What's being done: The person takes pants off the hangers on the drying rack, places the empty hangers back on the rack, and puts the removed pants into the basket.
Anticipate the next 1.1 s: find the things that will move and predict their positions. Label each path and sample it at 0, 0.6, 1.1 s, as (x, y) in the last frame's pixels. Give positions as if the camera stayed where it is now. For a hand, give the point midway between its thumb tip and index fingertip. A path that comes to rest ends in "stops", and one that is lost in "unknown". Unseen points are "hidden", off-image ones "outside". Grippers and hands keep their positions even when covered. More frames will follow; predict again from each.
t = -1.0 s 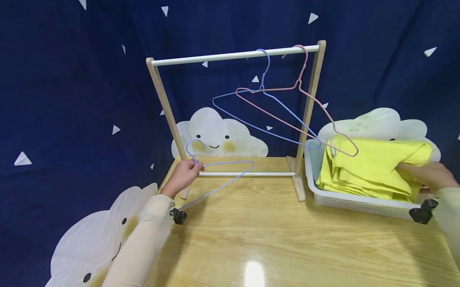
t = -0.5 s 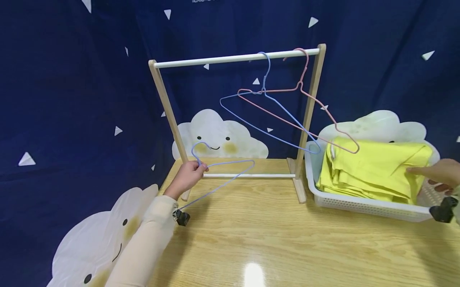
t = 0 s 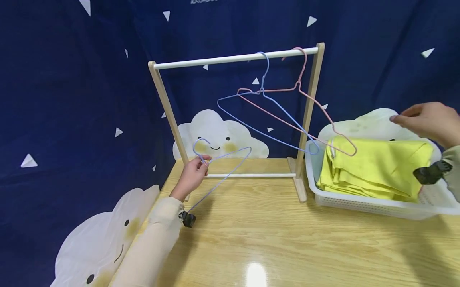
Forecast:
right hand: (397, 116) (327, 87) unknown

